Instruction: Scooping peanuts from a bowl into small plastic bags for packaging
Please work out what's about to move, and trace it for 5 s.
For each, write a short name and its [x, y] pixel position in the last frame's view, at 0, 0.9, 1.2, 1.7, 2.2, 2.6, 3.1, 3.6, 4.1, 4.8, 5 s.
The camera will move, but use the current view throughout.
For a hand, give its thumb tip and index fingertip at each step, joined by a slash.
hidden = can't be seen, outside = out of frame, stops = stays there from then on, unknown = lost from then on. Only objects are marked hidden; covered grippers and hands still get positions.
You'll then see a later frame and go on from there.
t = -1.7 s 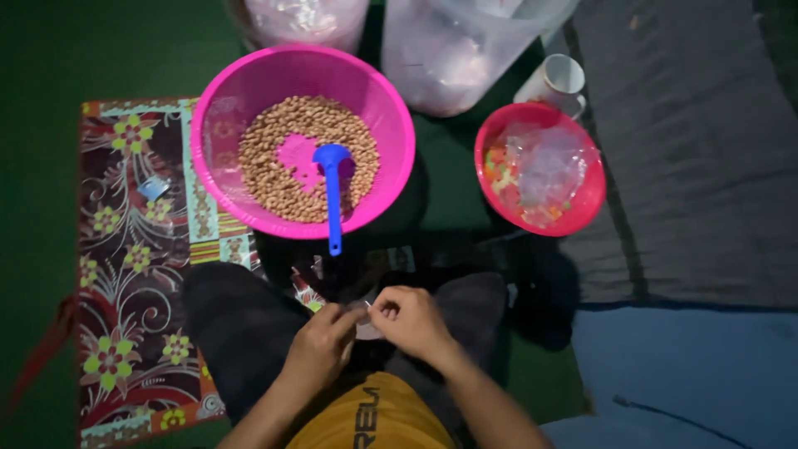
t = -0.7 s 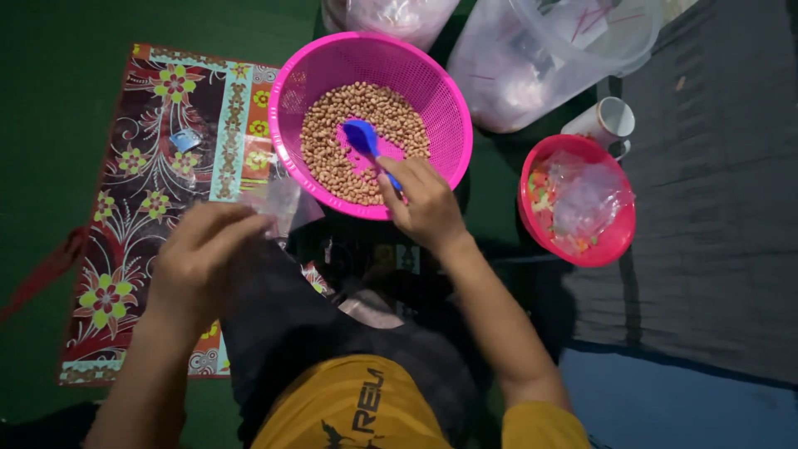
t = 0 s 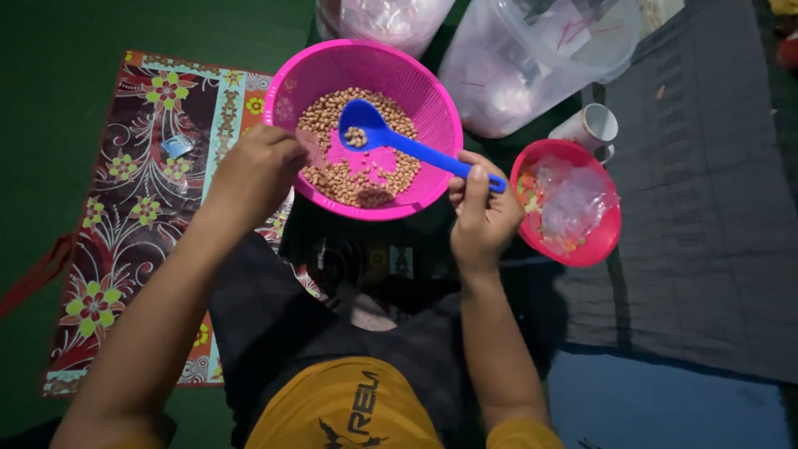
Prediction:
blue plastic scoop: [409, 146] [384, 144] [391, 162] [382, 174] stops
small clear plastic bag: [311, 150] [340, 169] [332, 165] [385, 204] [388, 229] [397, 232] outside hidden hidden hidden hidden
left hand: [302, 161]/[302, 160] [333, 161]/[330, 161] [331, 143]/[325, 139] [365, 208]/[380, 205] [385, 235]/[386, 229] [384, 247]/[386, 236] [284, 282]/[279, 251] [264, 284]/[259, 266] [271, 278]/[268, 263] [268, 284]/[264, 269] [288, 292]/[275, 271]
right hand: [479, 167]/[463, 154] [431, 185]/[423, 166] [402, 188]/[401, 172] [391, 212]/[396, 187] [389, 233]/[394, 232] [401, 240]/[405, 242] [774, 312]/[792, 313] [464, 89]/[460, 81] [575, 204]/[579, 190] [575, 202]/[572, 198] [594, 197]/[595, 199]

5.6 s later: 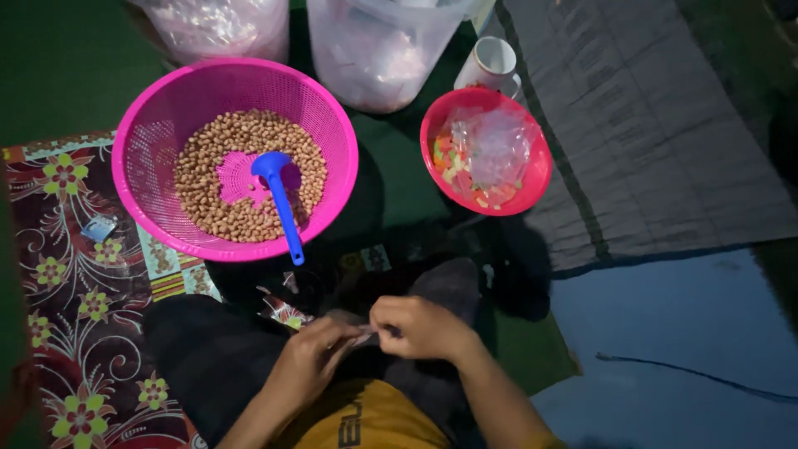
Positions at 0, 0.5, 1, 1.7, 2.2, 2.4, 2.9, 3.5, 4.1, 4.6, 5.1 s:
blue plastic scoop: [282, 202] [282, 202] [282, 202] [282, 202] [282, 202] [279, 201] [252, 170] [278, 162] [297, 146] [258, 175] [267, 179]
small clear plastic bag: [365, 333] [348, 333] [334, 318] [331, 332] [274, 307] [229, 305] [213, 311] [226, 263] [238, 201] [243, 201] [244, 204]
left hand: [360, 344]/[368, 333] [344, 349]/[349, 342] [336, 332]/[332, 335] [327, 363]/[340, 338] [260, 361]/[275, 337] [221, 347]/[232, 327] [207, 345]/[217, 318] [184, 275]/[193, 274] [222, 209]/[225, 206] [229, 205]/[229, 202] [232, 207]/[231, 202]
right hand: [386, 332]/[381, 334] [367, 334]/[364, 333] [336, 328]/[338, 325] [355, 342]/[349, 345] [308, 270]/[283, 242] [287, 259]/[269, 242] [257, 191]/[245, 174] [322, 152]/[309, 147] [350, 160]/[336, 145] [293, 215]/[277, 197] [303, 218]/[287, 205]

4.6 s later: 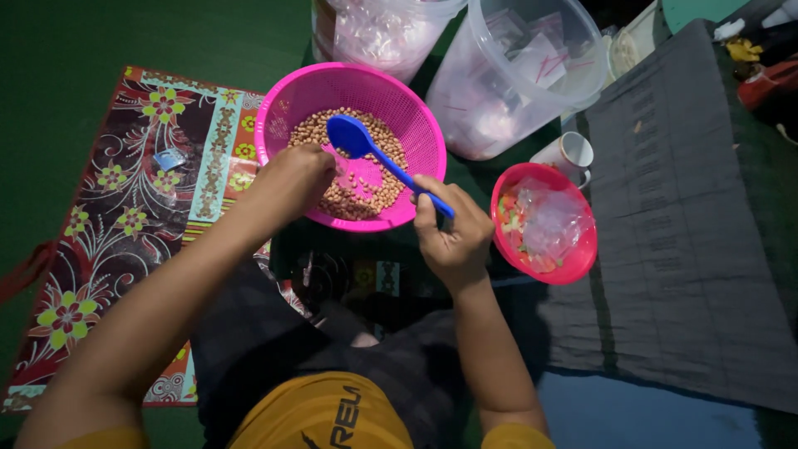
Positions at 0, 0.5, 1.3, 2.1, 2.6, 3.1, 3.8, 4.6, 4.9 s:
blue plastic scoop: [384, 160] [386, 166] [362, 193] stops
small clear plastic bag: [340, 178] [340, 181] [375, 245] [389, 323] [393, 335] [362, 342] [639, 227] hidden hidden
left hand: [329, 177]/[330, 175] [330, 179]/[330, 175] [350, 270]/[365, 267] [382, 332]/[381, 332] [382, 330]/[385, 327] [360, 335]/[360, 339] [268, 299]/[261, 279] [268, 295]/[262, 279] [281, 292]/[275, 276]
right hand: [421, 195]/[415, 177] [421, 202]/[413, 187] [374, 272]/[376, 234] [399, 330]/[400, 335] [404, 333]/[406, 337] [368, 332]/[368, 342] [667, 249]/[663, 252] [558, 237]/[570, 217] [513, 236]/[536, 233]

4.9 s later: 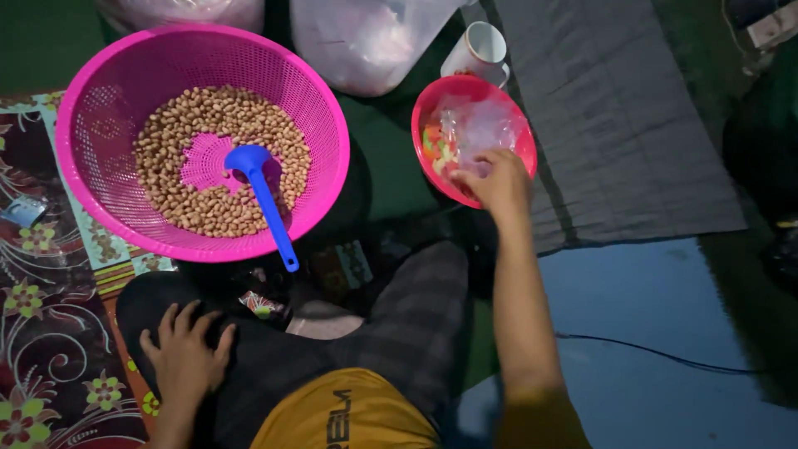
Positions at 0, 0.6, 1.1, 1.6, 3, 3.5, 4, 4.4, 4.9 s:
small clear plastic bag: hidden [485, 164] [422, 251] [344, 306] [323, 322] [327, 331] [312, 350] [271, 338] [133, 256]
left hand: [233, 329]/[218, 315] [219, 346]/[204, 330] [352, 342]/[346, 310] [327, 314]/[326, 315] [332, 332]/[324, 339] [331, 357]/[337, 333] [325, 380]/[329, 368] [252, 364]/[262, 348] [127, 267]/[116, 256]
right hand: [452, 175]/[474, 161] [486, 155]/[493, 157] [444, 251]/[450, 242] [365, 297]/[367, 295] [334, 322]/[333, 326] [347, 323]/[347, 331] [331, 347]/[334, 346] [287, 261]/[257, 228] [300, 197]/[284, 191]

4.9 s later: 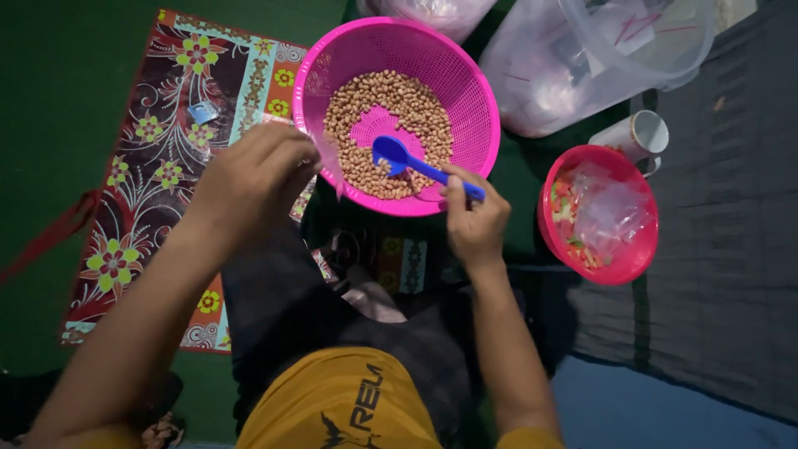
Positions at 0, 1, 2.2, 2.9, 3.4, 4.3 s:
small clear plastic bag: [324, 160] [368, 156] [413, 245] [409, 257] [401, 262] [495, 230]
left hand: [316, 165]/[316, 153] [365, 141]/[360, 139] [402, 258]/[415, 229] [398, 269]/[403, 265] [395, 263]/[397, 265] [357, 317]/[351, 264]
right hand: [450, 177]/[440, 167] [450, 210]/[445, 186] [430, 258]/[431, 257] [413, 271]/[415, 276] [408, 266]/[408, 264] [521, 231]/[517, 235]

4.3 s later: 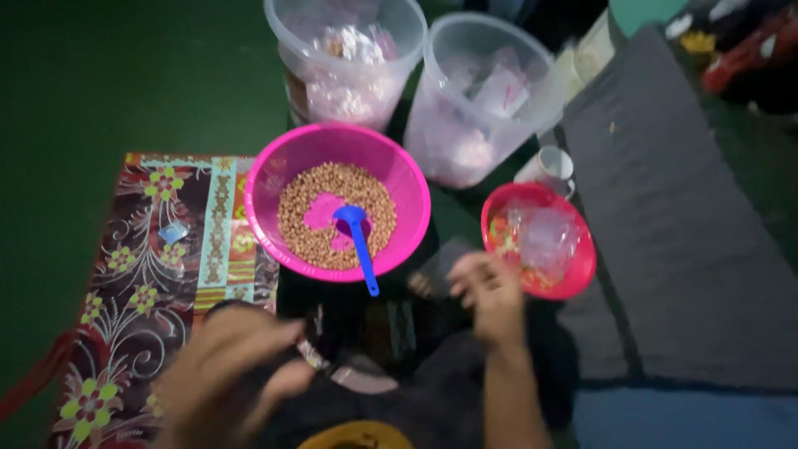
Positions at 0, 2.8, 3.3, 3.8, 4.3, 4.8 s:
small clear plastic bag: hidden [470, 324] [408, 350] [389, 367] [379, 366] [380, 366]
right hand: [460, 268]/[459, 272] [488, 323]/[487, 323] [436, 334]/[436, 337] [386, 367]/[397, 359] [391, 358]/[396, 364] [394, 366]/[392, 367]

